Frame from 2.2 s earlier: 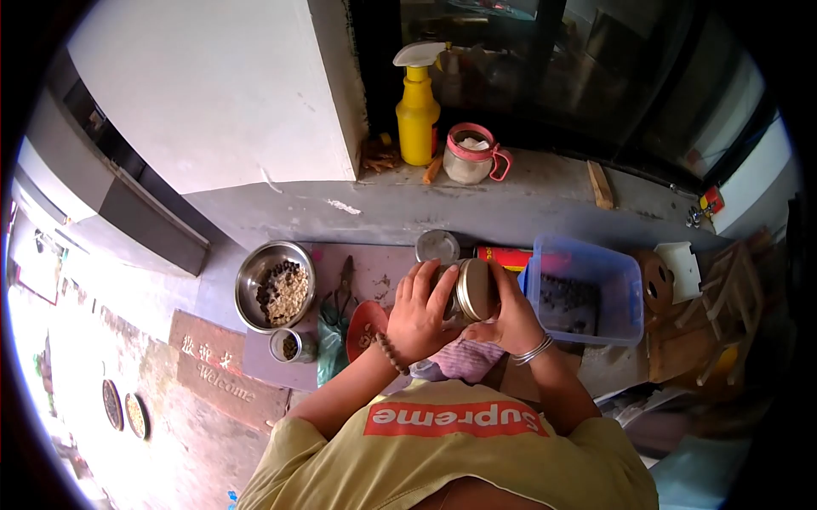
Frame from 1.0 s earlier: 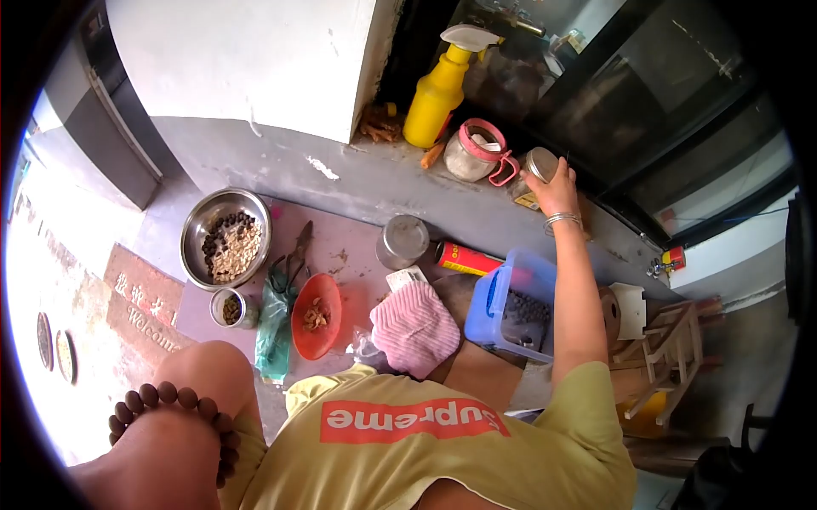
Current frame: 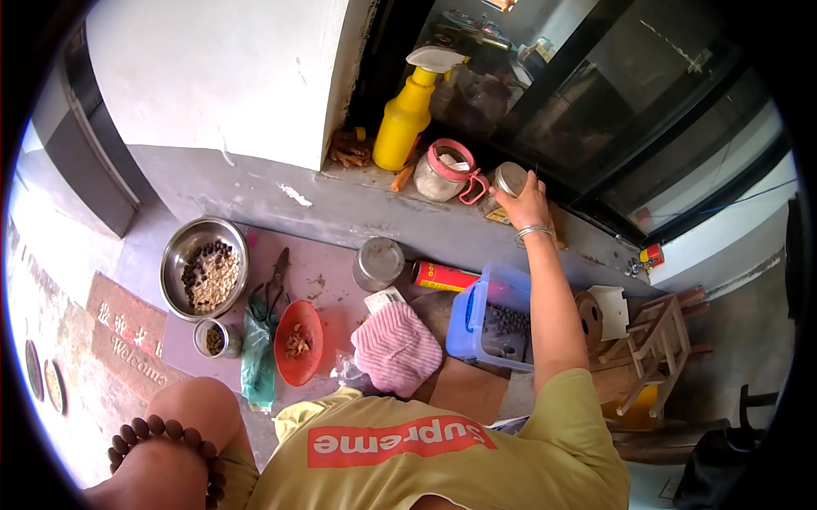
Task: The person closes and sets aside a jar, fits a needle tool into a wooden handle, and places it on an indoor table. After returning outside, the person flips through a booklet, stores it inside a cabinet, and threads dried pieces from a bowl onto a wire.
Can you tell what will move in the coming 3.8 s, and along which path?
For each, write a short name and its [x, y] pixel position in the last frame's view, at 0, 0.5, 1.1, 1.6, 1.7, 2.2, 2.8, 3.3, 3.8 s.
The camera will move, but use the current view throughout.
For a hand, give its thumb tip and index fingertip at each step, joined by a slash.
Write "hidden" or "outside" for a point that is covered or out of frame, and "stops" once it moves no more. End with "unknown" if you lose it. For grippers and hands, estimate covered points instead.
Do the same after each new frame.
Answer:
small yellow cap: [360, 133] [360, 133] [360, 133] [360, 133] [360, 133] hidden hidden [377, 193] [361, 252]

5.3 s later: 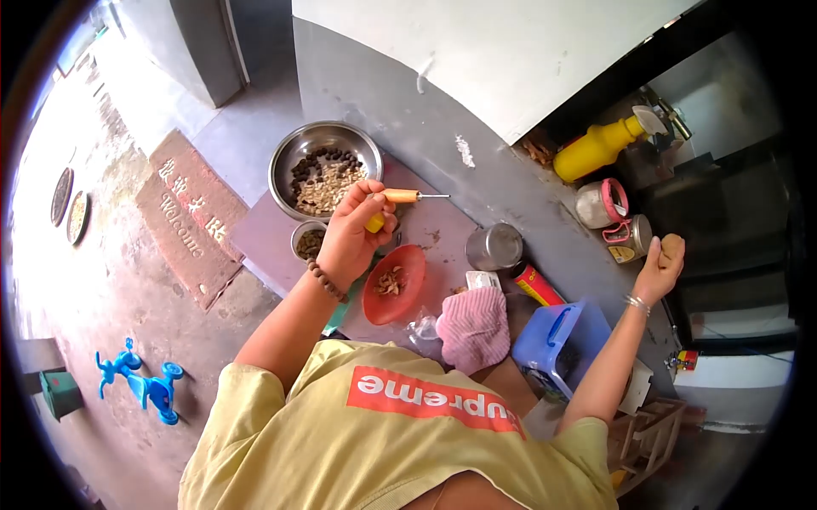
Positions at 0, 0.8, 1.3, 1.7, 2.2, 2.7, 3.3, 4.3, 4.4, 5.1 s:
awl with wooden handle: [406, 195] [357, 218] [382, 237] [381, 229] [333, 171] [329, 162] [308, 158] [292, 182] [288, 179] [181, 82]
small yellow cap: [374, 222] [328, 229] [345, 262] [345, 251] [292, 174] [283, 158] [273, 139] [258, 179] [236, 160] [152, 81]
left hand: [378, 197]/[377, 191] [346, 219]/[353, 216] [354, 244]/[361, 241] [352, 235]/[361, 237] [316, 190]/[318, 182] [312, 176]/[311, 166] [297, 171]/[294, 163] [286, 207]/[301, 179] [283, 201]/[298, 179] [177, 78]/[188, 70]
right hand: [659, 239]/[676, 240] [383, 217]/[372, 208] [413, 221]/[416, 219] [414, 209]/[418, 213] [357, 158]/[361, 156] [337, 168]/[342, 163] [314, 163]/[318, 160] [301, 171]/[300, 165] [297, 169]/[296, 164] [215, 99]/[220, 96]

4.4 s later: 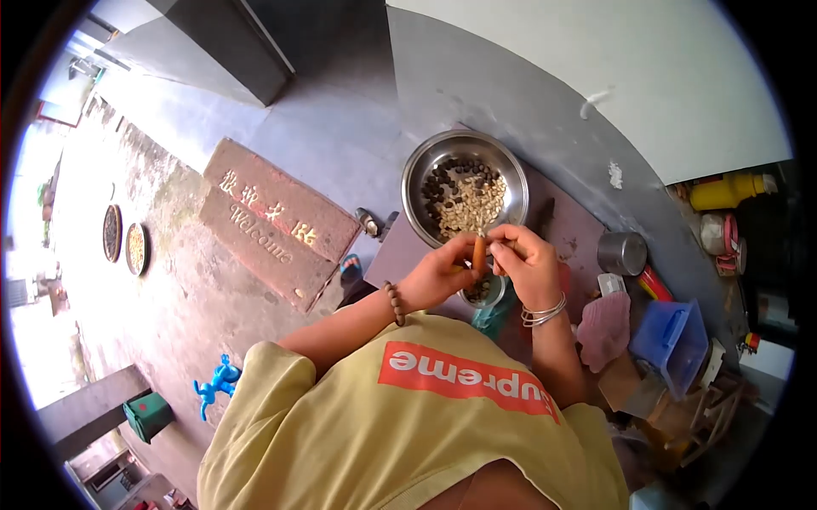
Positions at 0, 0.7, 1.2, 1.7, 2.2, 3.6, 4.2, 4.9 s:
awl with wooden handle: [480, 252] [244, 116] [240, 123] [198, 90] [180, 75] outside outside outside
small yellow cap: [430, 254] [235, 140] [211, 123] [191, 110] hidden outside outside outside
left hand: [476, 276]/[484, 244] [239, 114]/[251, 98] [236, 117]/[247, 107] [196, 91]/[203, 88] [167, 71]/[171, 63] outside outside outside
right hand: [495, 245]/[489, 236] [328, 143]/[332, 136] [315, 151]/[318, 144] [234, 124]/[243, 113] [188, 87]/[194, 80] outside outside outside

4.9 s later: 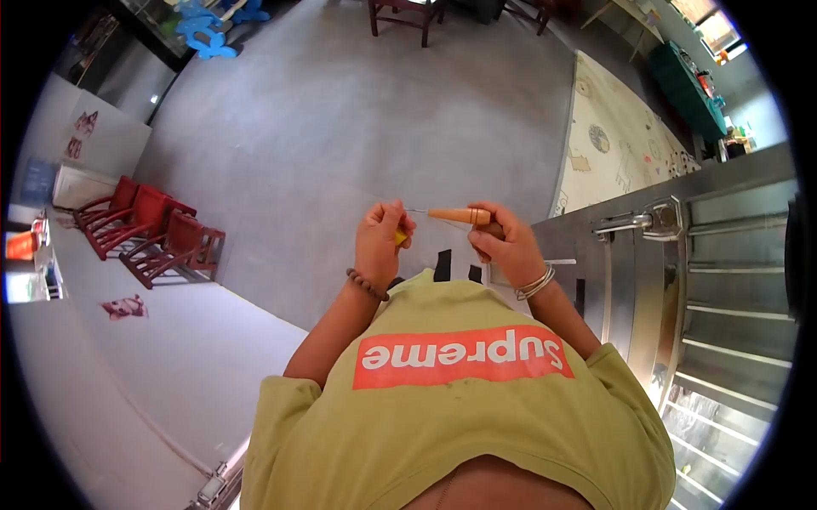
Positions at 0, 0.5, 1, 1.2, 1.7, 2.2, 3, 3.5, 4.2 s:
awl with wooden handle: [453, 215] [497, 91] [523, 46] [554, 52] [607, 70] [656, 110] [702, 241] [707, 310] [704, 312]
small yellow cap: [400, 237] [450, 94] [483, 38] [517, 41] [580, 56] [639, 91] [689, 220] [698, 300] [646, 356]
left hand: [393, 199]/[400, 217] [455, 73]/[457, 82] [494, 31]/[495, 35] [527, 36]/[527, 39] [588, 53]/[584, 56] [649, 99]/[644, 98] [695, 223]/[694, 224] [707, 291]/[706, 293] [710, 301]/[708, 302]
right hand: [473, 237]/[469, 213] [510, 101]/[510, 95] [534, 52]/[538, 53] [565, 57]/[567, 59] [614, 71]/[615, 73] [656, 111]/[658, 118] [694, 229]/[693, 232] [700, 300]/[697, 302] [648, 357]/[641, 360]

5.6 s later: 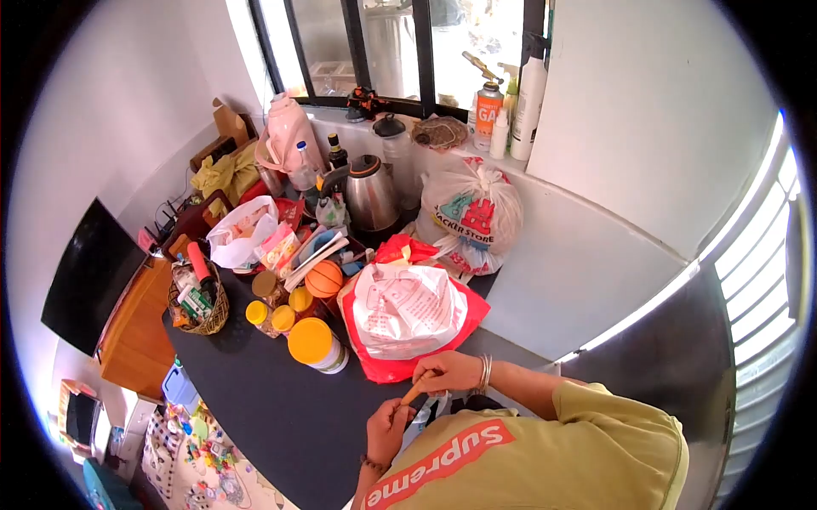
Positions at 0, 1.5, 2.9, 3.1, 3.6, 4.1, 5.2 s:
awl with wooden handle: [414, 390] [457, 132] hidden hidden hidden hidden hidden
left hand: [402, 407]/[407, 407] [387, 354]/[387, 353] [392, 373]/[394, 380] [380, 403]/[383, 413] [378, 453]/[363, 446] [410, 497]/[400, 496] unknown
right hand: [421, 385]/[416, 384] [472, 134]/[463, 132] [400, 93]/[393, 86] [360, 168]/[354, 170] [394, 426]/[370, 413] [377, 469]/[368, 470] unknown

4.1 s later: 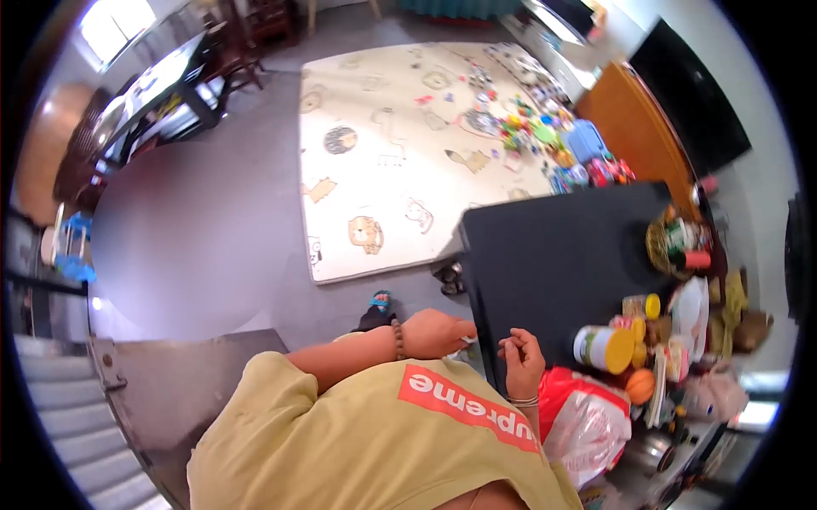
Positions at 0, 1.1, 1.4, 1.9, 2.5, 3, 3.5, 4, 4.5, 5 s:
left hand: [463, 346]/[469, 337] [158, 266]/[156, 266] [138, 236]/[134, 240] [105, 296]/[101, 301] [118, 396]/[121, 404] [139, 457]/[143, 463] outside outside unknown
right hand: [510, 343]/[513, 331] [173, 228]/[174, 225] [146, 199]/[148, 198] [99, 289]/[100, 289] [108, 393]/[110, 392] [129, 455]/[130, 453] outside outside outside outside

